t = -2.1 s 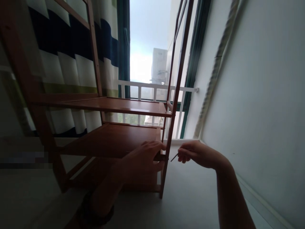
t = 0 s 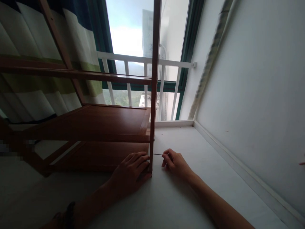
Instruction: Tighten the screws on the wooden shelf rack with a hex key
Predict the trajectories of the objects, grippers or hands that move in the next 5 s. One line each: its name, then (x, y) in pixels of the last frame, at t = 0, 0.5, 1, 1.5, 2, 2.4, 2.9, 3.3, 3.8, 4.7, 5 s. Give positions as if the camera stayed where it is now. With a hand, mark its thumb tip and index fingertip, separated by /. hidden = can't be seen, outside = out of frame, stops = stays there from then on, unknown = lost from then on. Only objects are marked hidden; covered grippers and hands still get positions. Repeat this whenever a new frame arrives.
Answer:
wooden shelf rack: (98, 80) (97, 80) (99, 83) (119, 84) (154, 85) (160, 84) (160, 80) (160, 80) (160, 80) (159, 83) (157, 82)
small metal hex key: (159, 155) (168, 145) (153, 150) (137, 156) (120, 163) (124, 165) (114, 159) (61, 131) (86, 101) (107, 134) (105, 133)
left hand: (149, 173)/(150, 167) (154, 171)/(156, 163) (57, 174)/(46, 166) (57, 173)/(59, 150) (108, 166)/(112, 147) (115, 162)/(117, 151) (108, 165)/(110, 160) (49, 121)/(53, 119) (78, 102)/(90, 108) (101, 134)/(108, 139) (101, 131)/(108, 137)
right hand: (163, 155)/(163, 159) (173, 147)/(169, 151) (130, 185)/(122, 190) (105, 162)/(105, 169) (128, 164)/(127, 168) (126, 168)/(127, 174) (117, 162)/(117, 170) (75, 141)/(79, 144) (105, 102)/(110, 107) (107, 124)/(107, 125) (108, 124)/(107, 124)

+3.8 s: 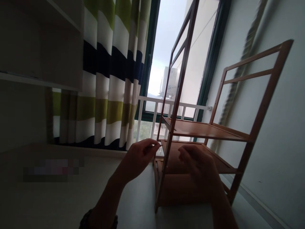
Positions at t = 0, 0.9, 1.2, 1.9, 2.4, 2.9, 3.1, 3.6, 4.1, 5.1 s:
small metal hex key: (160, 146) (160, 171) (160, 170) (161, 170) (160, 171) (161, 171) (161, 170) (162, 170) (161, 171) (162, 141)
left hand: (159, 148)/(159, 150) (157, 171)/(159, 176) (158, 168)/(161, 174) (159, 170)/(162, 175) (161, 170)/(154, 181) (163, 171)/(162, 180) (163, 168)/(160, 181) (165, 170)/(163, 178) (162, 171)/(160, 174) (159, 146)/(161, 145)
right hand: (181, 152)/(179, 153) (168, 164)/(163, 163) (168, 164)/(162, 162) (169, 164)/(163, 162) (168, 164)/(162, 162) (168, 164)/(163, 163) (167, 164)/(162, 163) (167, 164)/(162, 163) (168, 164)/(163, 164) (177, 153)/(184, 136)

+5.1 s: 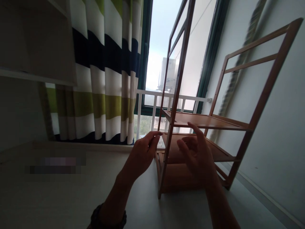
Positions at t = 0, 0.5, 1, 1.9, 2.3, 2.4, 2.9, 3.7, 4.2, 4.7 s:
wooden shelf rack: (200, 122) (200, 122) (200, 123) (198, 122) (197, 122) (200, 123) (202, 121) (201, 119) (216, 127) (223, 131)
small metal hex key: (163, 133) (153, 143) (154, 189) (159, 192) (160, 193) (160, 193) (149, 162) (154, 156) (153, 170) (148, 181)
left hand: (160, 138)/(162, 137) (154, 141)/(153, 145) (156, 187)/(155, 190) (159, 191)/(159, 197) (159, 188)/(159, 196) (158, 189)/(160, 196) (149, 162)/(150, 163) (153, 153)/(154, 154) (153, 167)/(154, 170) (146, 179)/(148, 182)
right hand: (178, 143)/(184, 126) (173, 152)/(179, 138) (168, 198)/(165, 185) (164, 196)/(164, 189) (164, 196)/(164, 189) (165, 197)/(164, 189) (162, 165)/(161, 163) (158, 154)/(155, 155) (159, 167)/(155, 168) (155, 180)/(153, 184)

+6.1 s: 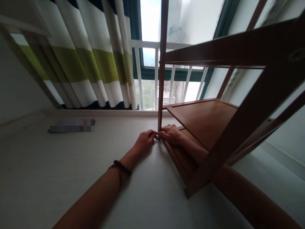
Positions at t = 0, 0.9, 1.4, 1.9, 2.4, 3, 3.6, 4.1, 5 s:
small metal hex key: (156, 135) (158, 136) (158, 135) (159, 135) (158, 135) (158, 134) (158, 135) (145, 138) (154, 133)
left hand: (157, 133)/(159, 136) (158, 135)/(159, 136) (158, 134)/(159, 137) (158, 134)/(159, 137) (158, 134)/(158, 136) (158, 133)/(159, 136) (159, 134)/(157, 137) (143, 134)/(144, 132) (153, 133)/(153, 129)

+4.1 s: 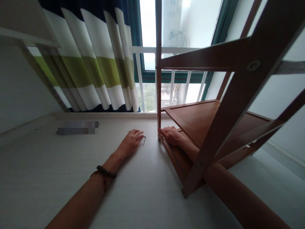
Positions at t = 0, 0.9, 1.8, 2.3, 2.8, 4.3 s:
small metal hex key: (144, 140) (153, 135) (156, 137) (156, 139) (155, 136) (154, 136)
left hand: (143, 136)/(143, 134) (152, 136)/(152, 131) (157, 139)/(158, 136) (155, 136)/(153, 135) (152, 134)/(149, 133) (151, 137)/(153, 136)

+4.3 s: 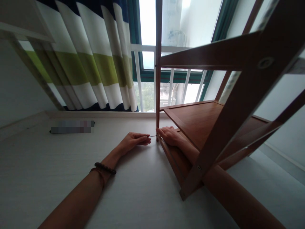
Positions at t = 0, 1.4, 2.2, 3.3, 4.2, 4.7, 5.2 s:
right hand: (157, 129)/(161, 139) (156, 129)/(160, 139) (157, 129)/(160, 139) (157, 129)/(161, 139) (155, 137)/(160, 138) (158, 136)/(166, 137) (157, 135)/(165, 138)

